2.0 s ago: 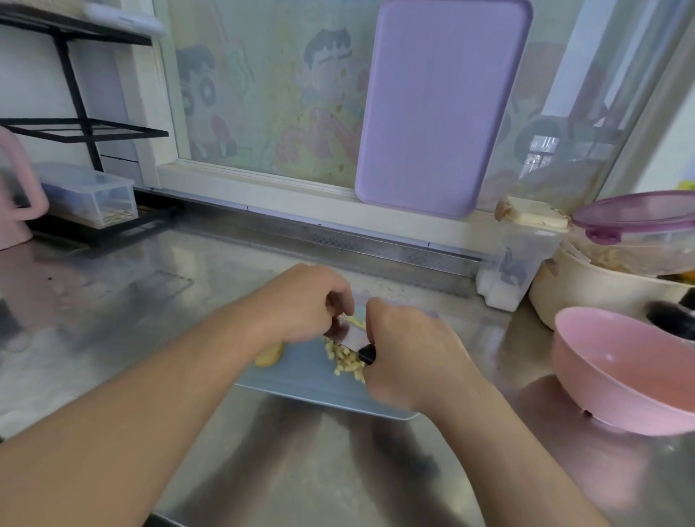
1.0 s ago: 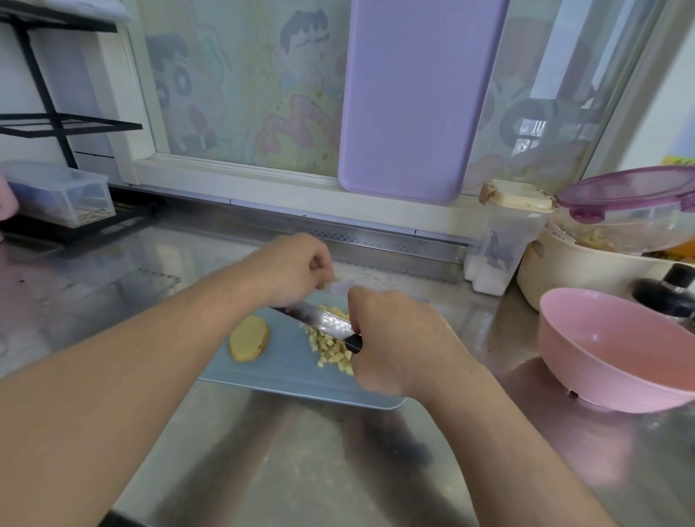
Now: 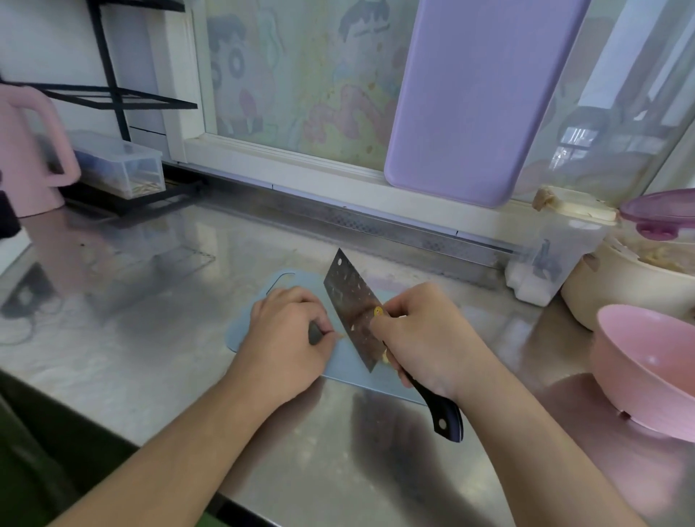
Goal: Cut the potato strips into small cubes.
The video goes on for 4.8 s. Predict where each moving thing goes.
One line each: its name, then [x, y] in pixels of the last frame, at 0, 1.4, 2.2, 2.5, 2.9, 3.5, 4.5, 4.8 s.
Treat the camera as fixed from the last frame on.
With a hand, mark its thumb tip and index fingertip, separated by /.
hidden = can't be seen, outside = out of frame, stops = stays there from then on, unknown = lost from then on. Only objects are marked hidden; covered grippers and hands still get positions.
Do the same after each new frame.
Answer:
cleaver with black handle: [363, 315] [344, 309] [399, 289] [399, 287] [398, 287] [374, 305] [349, 317] [348, 315]
left hand: [335, 335]/[330, 342] [318, 324]/[327, 332] [339, 312]/[349, 318] [351, 305]/[357, 297] [341, 309]/[350, 311] [309, 294]/[318, 295] [333, 332]/[320, 302] [334, 340]/[333, 301]
right hand: [388, 325]/[400, 344] [368, 323]/[384, 341] [418, 308]/[423, 322] [416, 308]/[417, 329] [413, 305]/[418, 327] [398, 323]/[394, 336] [369, 329]/[374, 348] [367, 335]/[368, 355]

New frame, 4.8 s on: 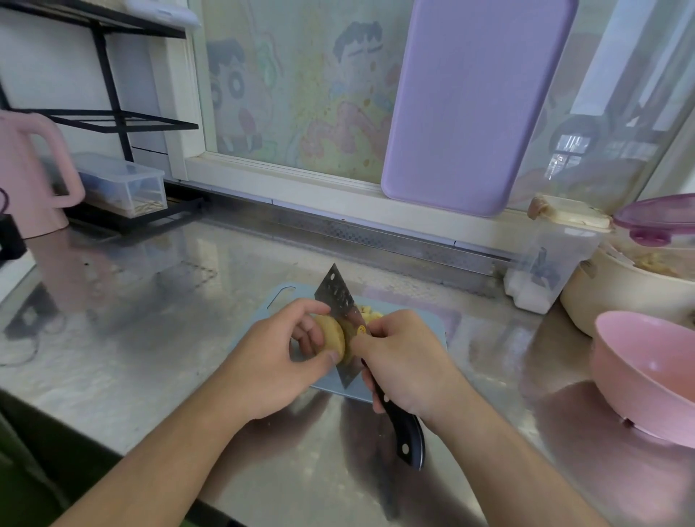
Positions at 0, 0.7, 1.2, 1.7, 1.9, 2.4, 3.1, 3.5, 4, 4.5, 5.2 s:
cleaver with black handle: [347, 328] [354, 319] [350, 317] [348, 319] [344, 319] [346, 324] [347, 325] [338, 328] [338, 323] [379, 301] [396, 303]
peeled potato piece: [328, 338] [327, 339] [327, 340] [327, 341] [327, 341] [328, 342] [326, 341] [328, 339] [329, 341] [327, 334] [334, 351]
left hand: [335, 354]/[333, 315] [332, 337]/[321, 316] [331, 335]/[320, 318] [331, 334]/[320, 318] [330, 328]/[320, 320] [330, 330]/[319, 320] [335, 345]/[320, 318] [338, 345]/[323, 314] [343, 367]/[331, 323] [339, 351]/[325, 312] [350, 369]/[346, 316]
right hand: [367, 348]/[368, 368] [374, 327]/[383, 361] [379, 328]/[384, 352] [377, 326]/[392, 355] [369, 326]/[380, 351] [375, 332]/[381, 357] [375, 332]/[383, 360] [348, 336]/[355, 358] [356, 335]/[347, 345] [401, 315]/[410, 332] [420, 317]/[426, 331]

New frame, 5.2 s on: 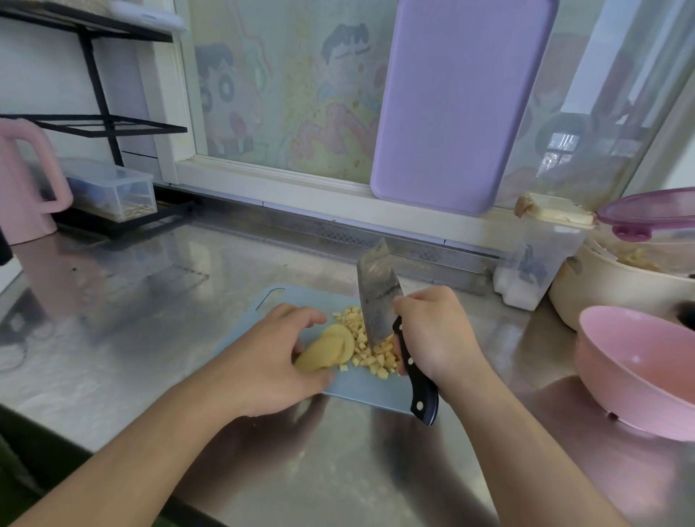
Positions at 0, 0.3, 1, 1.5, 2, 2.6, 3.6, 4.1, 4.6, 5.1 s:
cleaver with black handle: [381, 302] [384, 301] [383, 300] [353, 322] [340, 327] stops
peeled potato piece: [321, 351] [322, 336] [319, 318] [283, 322] [302, 328] [313, 342] stops
left hand: [336, 369]/[333, 316] [347, 345]/[322, 317] [322, 319]/[308, 335] [284, 321]/[284, 297] [308, 340]/[299, 297] [331, 360]/[312, 322] [330, 357]/[311, 318] [329, 358]/[313, 320] [328, 358]/[313, 320] [317, 346]/[315, 330]
right hand: [405, 316]/[411, 329] [404, 314]/[408, 331] [403, 314]/[408, 328] [374, 336]/[376, 357] [364, 336]/[364, 360] [367, 335]/[374, 360] [352, 342]/[355, 367] [358, 332]/[365, 357] [358, 330]/[367, 356] [359, 333]/[377, 354]

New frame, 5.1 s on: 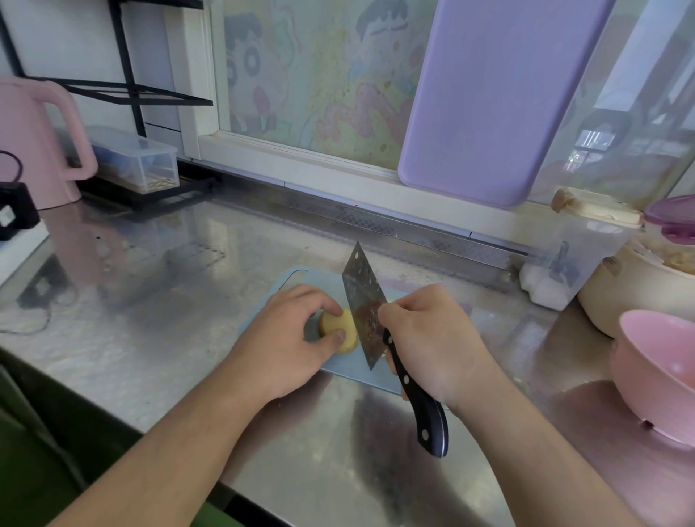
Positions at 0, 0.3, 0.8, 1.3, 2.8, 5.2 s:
cleaver with black handle: [369, 313] [364, 315] [350, 310] [354, 310] [345, 311] [346, 314]
left hand: [342, 331]/[341, 315] [344, 333]/[339, 318] [344, 336]/[337, 323] [346, 336]/[339, 322] [338, 331]/[333, 321] [335, 331]/[331, 325]
right hand: [390, 320]/[407, 343] [385, 320]/[405, 345] [364, 308]/[370, 325] [370, 325]/[371, 341] [355, 312]/[360, 335] [360, 323]/[362, 343]

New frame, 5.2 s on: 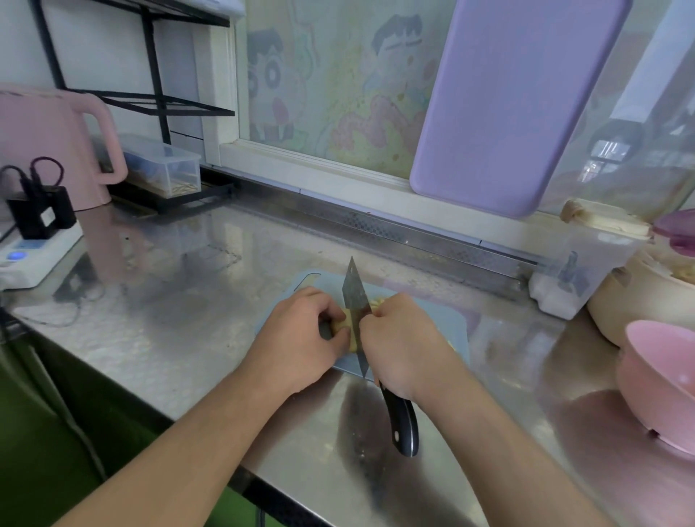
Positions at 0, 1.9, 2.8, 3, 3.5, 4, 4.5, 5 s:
left hand: [346, 331]/[343, 325] [344, 328]/[342, 324] [335, 323]/[335, 326] [335, 323]/[335, 326] [339, 323]/[334, 326] [337, 323]/[336, 328] [318, 313]/[328, 314] [317, 316]/[328, 315]
right hand: [371, 324]/[372, 342] [368, 322]/[373, 342] [363, 321]/[369, 346] [365, 322]/[371, 345] [357, 318]/[361, 331] [359, 328]/[369, 344] [377, 323]/[388, 342] [368, 320]/[373, 344]

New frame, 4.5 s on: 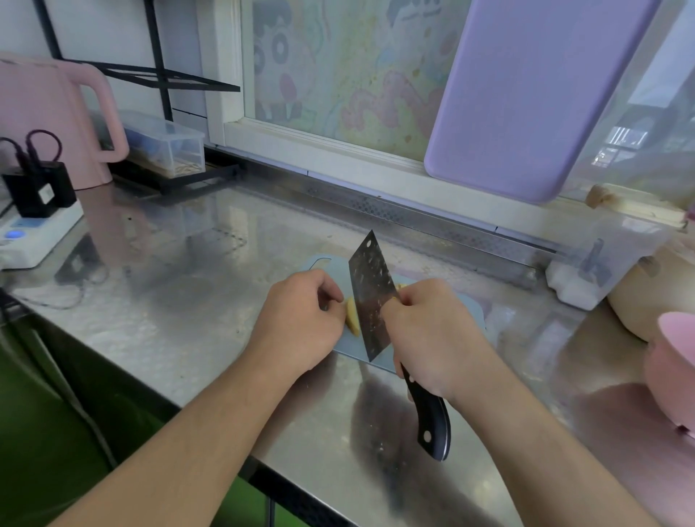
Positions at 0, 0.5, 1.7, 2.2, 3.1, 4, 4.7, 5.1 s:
cleaver with black handle: [375, 302] [367, 303] [361, 311] [368, 310] [420, 282] [419, 292] [401, 300] [400, 299]
peeled potato piece: [352, 316] [349, 318] hidden hidden [364, 317] [367, 314] [357, 309] [357, 310]
left hand: [331, 299]/[342, 300] [330, 302]/[343, 302] [345, 307]/[345, 311] [347, 309]/[347, 311] [377, 335]/[374, 284] [369, 324]/[370, 270] [347, 316]/[360, 282] [357, 313]/[365, 289]
right hand: [396, 311]/[407, 331] [386, 308]/[393, 333] [373, 311]/[383, 328] [386, 326]/[384, 337] [433, 286]/[460, 303] [431, 306]/[444, 319] [417, 314]/[426, 328] [416, 311]/[419, 328]

